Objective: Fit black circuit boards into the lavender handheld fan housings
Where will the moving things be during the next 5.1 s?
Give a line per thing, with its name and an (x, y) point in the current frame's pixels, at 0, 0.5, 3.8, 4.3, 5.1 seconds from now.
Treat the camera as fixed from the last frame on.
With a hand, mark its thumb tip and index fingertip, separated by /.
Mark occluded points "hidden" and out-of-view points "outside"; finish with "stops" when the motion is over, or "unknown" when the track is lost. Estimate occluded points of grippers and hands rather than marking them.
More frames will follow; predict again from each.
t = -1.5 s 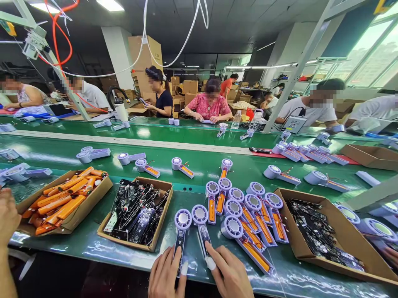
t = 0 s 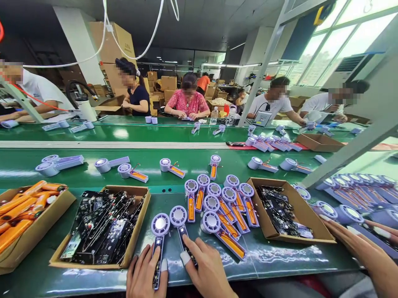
lavender handheld fan housing: (159, 241) (157, 237) (191, 182) stops
lavender handheld fan housing: (183, 231) (182, 231) (246, 159) stops
lavender fan housing with orange battery: (171, 168) (171, 168) (152, 193) (162, 240) (162, 242)
lavender fan housing with orange battery: (215, 166) (215, 166) (166, 188) (179, 228) (178, 228)
left hand: (159, 264)/(160, 248) (159, 266)/(160, 250) (149, 251)/(146, 240) (99, 217)/(102, 211) (91, 213)/(95, 205)
right hand: (193, 258)/(182, 236) (191, 257)/(183, 237) (162, 212)/(165, 211) (175, 250)/(171, 237) (182, 245)/(175, 247)

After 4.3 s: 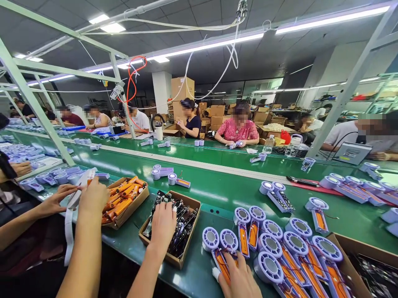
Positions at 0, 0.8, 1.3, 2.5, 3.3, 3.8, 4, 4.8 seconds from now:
lavender fan housing with orange battery: (215, 251) (218, 251) (217, 250) (222, 261) stops
black circuit board: hidden (175, 197) (197, 225) (199, 268) (201, 279) (209, 279) (209, 279) (206, 273)
left hand: (173, 207)/(174, 204) (172, 202)/(174, 198) (192, 232)/(197, 227) (215, 264)/(215, 269) (210, 280)/(209, 278) (213, 282)/(217, 296) (211, 285)/(216, 287) unknown
right hand: (224, 271)/(221, 255) (237, 266)/(228, 263) (233, 268)/(225, 268) (243, 280)/(227, 261) (224, 278)/(206, 272) (222, 276)/(209, 278) (224, 277)/(214, 279) (222, 273)/(217, 267)

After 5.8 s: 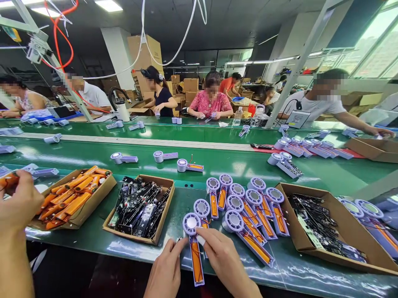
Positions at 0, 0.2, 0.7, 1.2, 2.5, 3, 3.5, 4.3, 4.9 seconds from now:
black circuit board: (180, 242) (178, 244) (184, 243) (184, 244) (179, 254) (179, 253) (178, 254) (177, 253) (176, 257)
left hand: (175, 255)/(189, 239) (175, 257)/(190, 242) (185, 254)/(193, 254) (188, 252)/(196, 250) (182, 259)/(187, 241) (186, 249)/(189, 240) (184, 252)/(188, 242) (180, 255)/(188, 242) (172, 262)/(187, 240)
right hand: (207, 240)/(193, 232) (196, 239)/(190, 241) (197, 247)/(190, 246) (205, 255)/(190, 238) (194, 245)/(188, 244) (193, 242)/(190, 249) (195, 246)/(187, 245) (201, 243)/(192, 239) (202, 242)/(195, 243)

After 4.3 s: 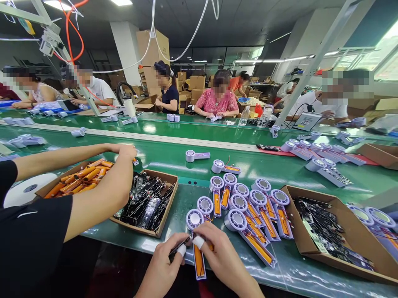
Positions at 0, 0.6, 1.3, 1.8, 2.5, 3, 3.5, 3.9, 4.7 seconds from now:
lavender fan housing with orange battery: (197, 234) (197, 234) (197, 234) (197, 234) (195, 236) (191, 245) (181, 238) (186, 240) hidden
black circuit board: (180, 246) (179, 249) (178, 243) (177, 250) (183, 247) (211, 264) (207, 240) (200, 264) (202, 256)
left hand: (183, 248)/(191, 236) (174, 254)/(190, 234) (176, 249)/(180, 233) (182, 250)/(187, 238) (181, 248)/(188, 238) (202, 251)/(203, 243) (183, 239)/(181, 227) (185, 241)/(189, 229) unknown
right hand: (204, 238)/(195, 234) (206, 237)/(198, 237) (191, 233)/(190, 234) (195, 239)/(187, 241) (195, 234)/(190, 242) (201, 243)/(199, 244) (204, 239)/(200, 240) (192, 259)/(199, 279) (198, 257)/(198, 241)

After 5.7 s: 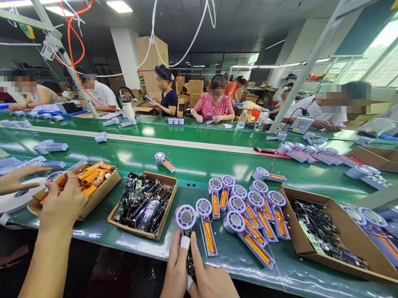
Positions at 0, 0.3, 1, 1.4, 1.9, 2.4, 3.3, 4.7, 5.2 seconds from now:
lavender fan housing with orange battery: (187, 233) (182, 232) (192, 226) (189, 223) stops
lavender fan housing with orange battery: (206, 221) (206, 221) (206, 221) (208, 220) (206, 218) (207, 225) (212, 235) stops
black circuit board: (190, 258) (188, 252) (193, 236) (177, 234) stops
black circuit board: hidden hidden hidden hidden (132, 194) (156, 214) (197, 248) (199, 244) (200, 244)
left hand: (182, 236)/(182, 229) (183, 236)/(185, 231) (159, 203)/(166, 199) (141, 198)/(147, 200) (136, 193)/(138, 188) unknown
right hand: (199, 279)/(187, 236) (186, 269)/(191, 232) (197, 248)/(195, 229) (223, 231)/(215, 221) (209, 221)/(206, 219) (210, 225)/(209, 228) (214, 240)/(207, 242) (214, 246)/(205, 245) (212, 244)/(203, 247)

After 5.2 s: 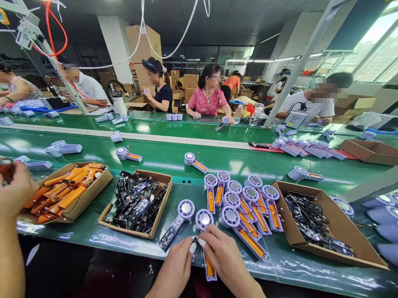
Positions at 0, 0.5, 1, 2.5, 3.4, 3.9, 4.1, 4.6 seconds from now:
black circuit board: (194, 242) (194, 241) (187, 243) (190, 244) (187, 247) (184, 246) (185, 246) (188, 243)
left hand: (192, 248)/(199, 254) (191, 246)/(200, 254) (188, 244)/(192, 235) (192, 245)/(196, 233) (194, 246)/(202, 240) (193, 244)/(200, 241) (190, 244)/(197, 235) (185, 256)/(205, 241)
right hand: (206, 241)/(198, 244) (204, 239)/(197, 243) (217, 242)/(212, 229) (209, 241)/(199, 240) (205, 242)/(195, 240) (202, 240)/(199, 248) (213, 239)/(208, 233) (210, 237)/(203, 235)

